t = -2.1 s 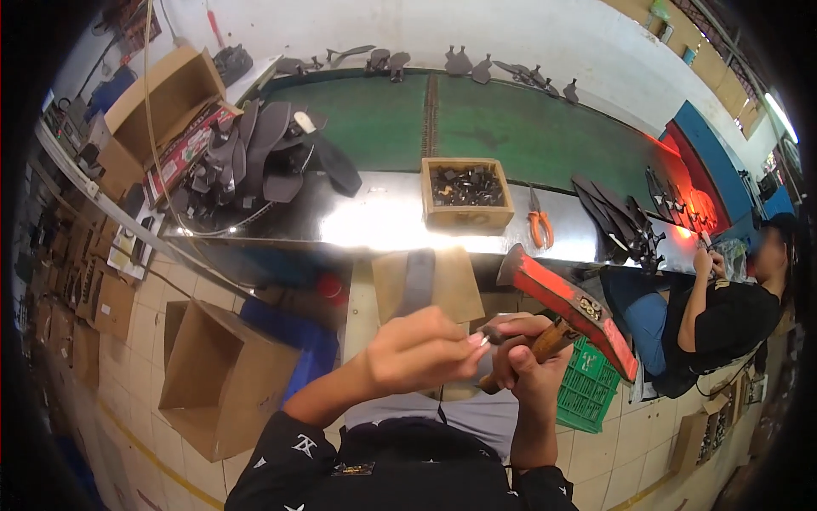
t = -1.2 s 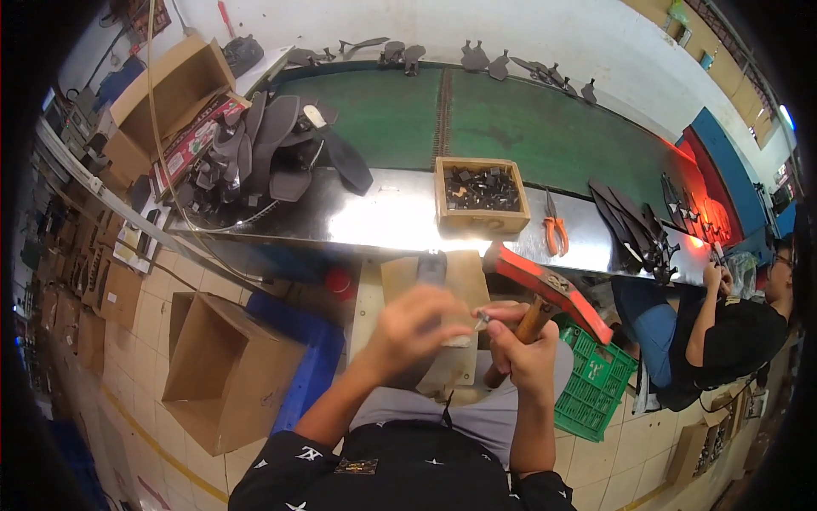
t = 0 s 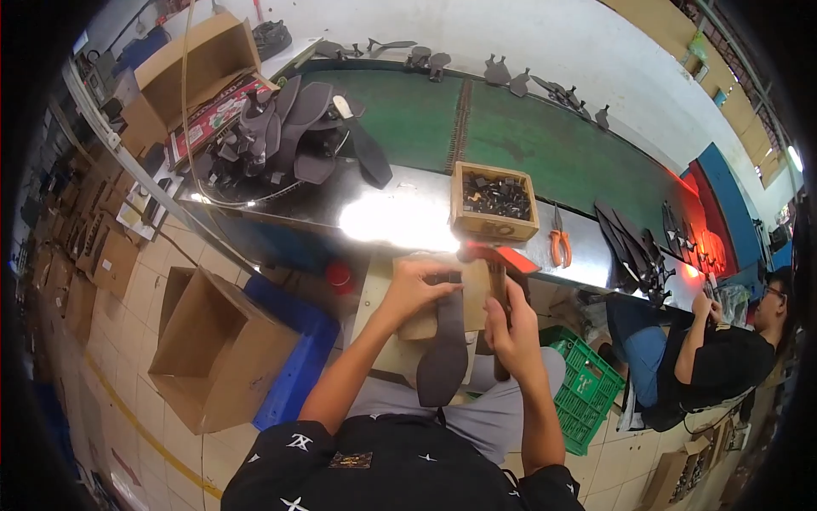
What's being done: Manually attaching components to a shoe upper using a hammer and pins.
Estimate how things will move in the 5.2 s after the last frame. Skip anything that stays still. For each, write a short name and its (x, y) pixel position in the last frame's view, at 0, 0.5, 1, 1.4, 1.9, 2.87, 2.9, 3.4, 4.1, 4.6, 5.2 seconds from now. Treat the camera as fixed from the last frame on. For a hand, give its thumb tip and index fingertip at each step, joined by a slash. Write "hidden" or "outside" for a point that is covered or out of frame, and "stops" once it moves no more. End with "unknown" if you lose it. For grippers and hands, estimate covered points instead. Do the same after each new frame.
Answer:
red-headed hammer with wooden handle: (498, 271) (539, 301) (487, 290) (458, 294) (462, 317) stops
dark high-heel shoe sole: (446, 342) (446, 344) (448, 337) (443, 411) (455, 451) (463, 467) (463, 469) (461, 473) (539, 376) (572, 392) (584, 402)
small black heel tip with pin: (454, 276) (455, 279) (465, 319) (475, 363) (496, 409) (505, 418) (506, 420) (504, 419) hidden hidden hidden
left hand: (454, 288)/(454, 272) (453, 296)/(452, 270) (450, 297)/(453, 266) (466, 387)/(468, 382) (490, 425)/(496, 442) (492, 438)/(495, 453) (492, 439)/(495, 454) (501, 435)/(497, 454) (569, 350)/(579, 302) (545, 334)/(551, 288) (483, 266)/(510, 239)
right hand: (487, 303)/(492, 285) (514, 336)/(524, 303) (482, 318)/(484, 294) (478, 316)/(478, 283) (534, 402)/(476, 406) (540, 410)/(488, 422) (540, 410)/(489, 423) (549, 409)/(477, 393) (521, 409)/(524, 390) (589, 375)/(589, 381) (657, 193)/(648, 200)

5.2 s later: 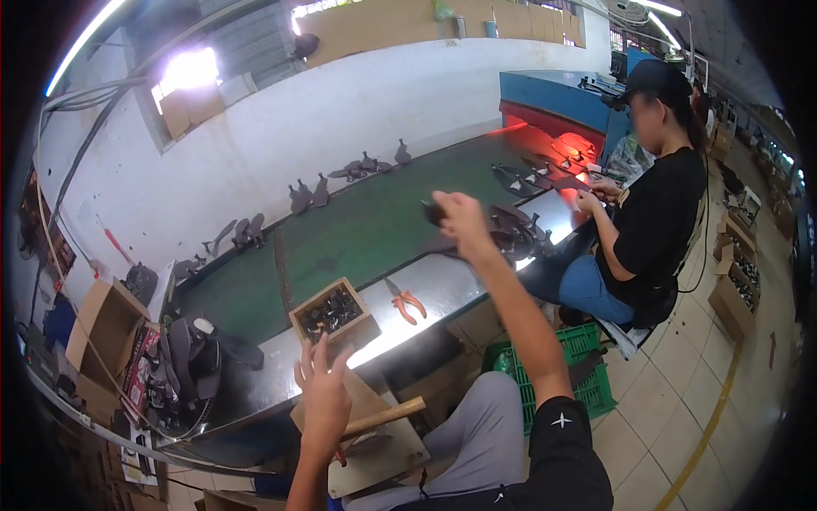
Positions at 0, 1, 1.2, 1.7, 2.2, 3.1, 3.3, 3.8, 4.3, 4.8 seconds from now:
red-headed hammer with wooden handle: (364, 423) (538, 444) (515, 433) (499, 405) (454, 379) (381, 372) (352, 345) (329, 379) (336, 380) (330, 394)
dark high-heel shoe sole: (435, 213) (294, 446) (294, 446) (294, 446) (294, 446) (294, 446) (320, 437) (330, 451) (339, 453) (345, 452)
small black heel tip with pin: hidden hidden hidden hidden (338, 409) (344, 434) (341, 395) hidden hidden hidden
left hand: (341, 379)/(341, 347) (323, 330)/(321, 324) (337, 322)/(335, 316) (330, 324)/(328, 314) (320, 413)/(331, 406) (345, 441)/(326, 422) (330, 384)/(312, 372) (348, 399)/(336, 387) stops
right hand: (435, 192)/(438, 204) (507, 458)/(506, 455) (493, 456)/(488, 455) (474, 424)/(468, 422) (397, 409)/(386, 397) (358, 437)/(356, 429) (349, 397)/(347, 392) (349, 389)/(334, 381) (354, 396)/(340, 384) (348, 391)/(339, 383)

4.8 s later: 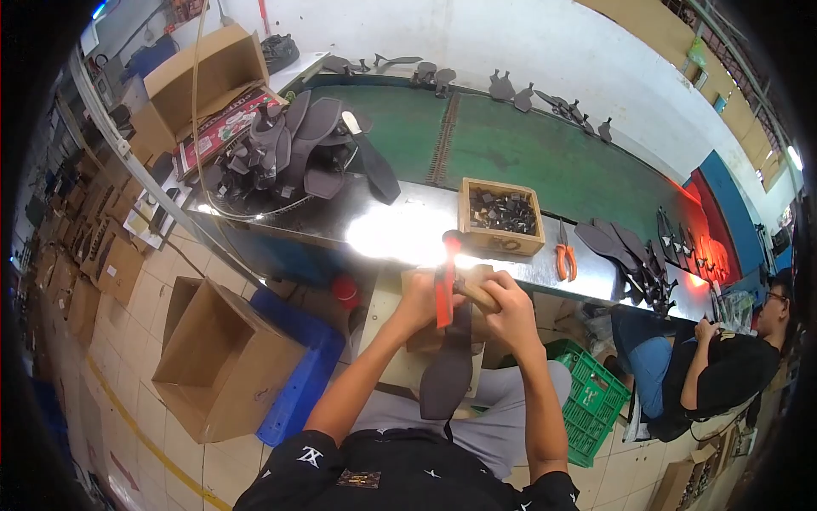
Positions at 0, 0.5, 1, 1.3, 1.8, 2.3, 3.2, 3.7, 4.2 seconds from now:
red-headed hammer with wooden handle: (454, 284) (487, 298) (536, 311) (524, 311) (442, 329) (451, 335) stops
dark high-heel shoe sole: (451, 358) (452, 357) (451, 358) (453, 359) (453, 441) (475, 473) (410, 219) (414, 212) (414, 212)
dark shoe sole with pale heel patch: (374, 164) (374, 164) (374, 164) (374, 164) (374, 164) (374, 164) (374, 164) (371, 150) (358, 194)
small black heel tip with pin: hidden hidden (460, 293) (464, 290) (481, 390) (504, 421) hidden hidden hidden
left hand: (462, 298)/(460, 282) (465, 300)/(468, 284) (459, 311)/(445, 249) (454, 312)/(455, 290) (477, 412)/(468, 418) (499, 436)/(504, 461) (393, 199)/(375, 209) (372, 188)/(365, 160) (376, 231)/(368, 222)
right hand: (482, 296)/(480, 282) (494, 343)/(500, 315) (521, 352)/(524, 319) (519, 345)/(528, 320) (475, 370)/(467, 346) (539, 415)/(485, 425) (560, 361)/(554, 352) (553, 392)/(546, 387) (607, 334)/(606, 328)

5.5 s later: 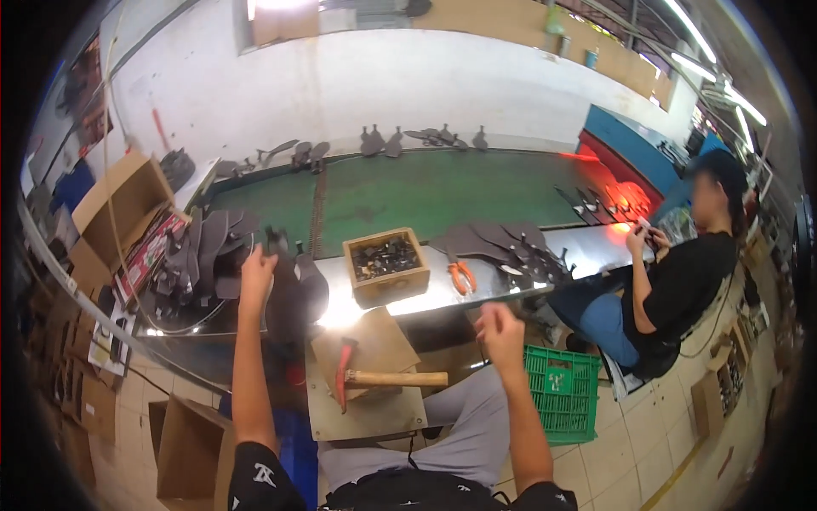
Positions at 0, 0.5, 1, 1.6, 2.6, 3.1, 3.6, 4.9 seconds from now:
red-headed hammer with wooden handle: (370, 379) (370, 379) (370, 379) (432, 381) (555, 436) (520, 426) (512, 386) (444, 358)
dark high-heel shoe sole: hidden (516, 241) (416, 289) (357, 379) (386, 412) stops
small black heel tip with pin: hidden hidden hidden hidden hidden hidden (406, 325) (406, 370)
left hand: (275, 259)/(265, 244) (312, 289)/(292, 259) (412, 306)/(411, 255) (344, 348)/(331, 280) (387, 318)/(376, 328) (389, 262)/(387, 253) (401, 328)/(397, 317) (384, 360)/(362, 329)
right hand: (485, 309)/(483, 312) (535, 229)/(543, 229) (439, 281)/(420, 268) (458, 407)/(458, 380) (510, 422)/(502, 416) (496, 430)/(493, 422) (475, 390)/(468, 379) (409, 380)/(412, 370)

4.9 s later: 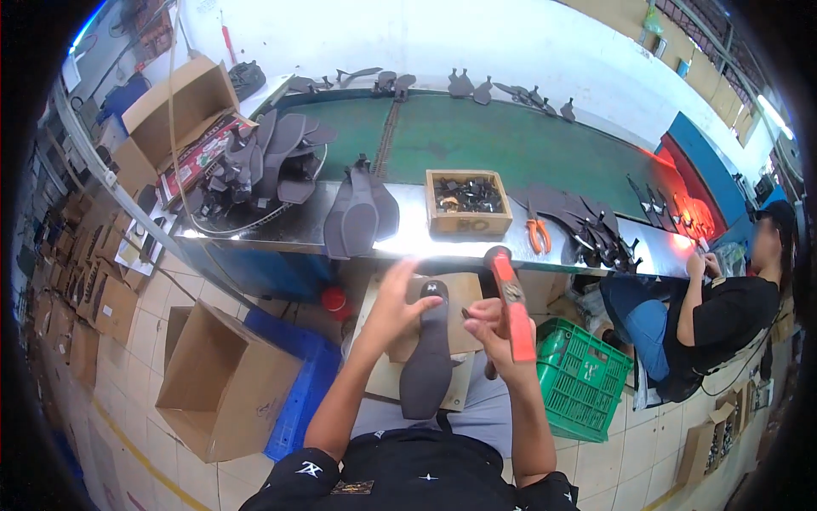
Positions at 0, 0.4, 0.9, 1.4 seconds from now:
red-headed hammer with wooden handle: (512, 307) (457, 274) (440, 302) (442, 297)
dark high-heel shoe sole: (429, 354) (438, 365) (438, 382) (435, 379)
small black heel tip with pin: (466, 313) (442, 291) hidden hidden
left hand: (438, 299)/(421, 262) (443, 306)/(437, 293) (445, 312)/(446, 298) (445, 307)/(446, 285)
right hand: (468, 324)/(472, 314) (449, 294)/(450, 282) (453, 315)/(454, 297) (450, 311)/(450, 290)

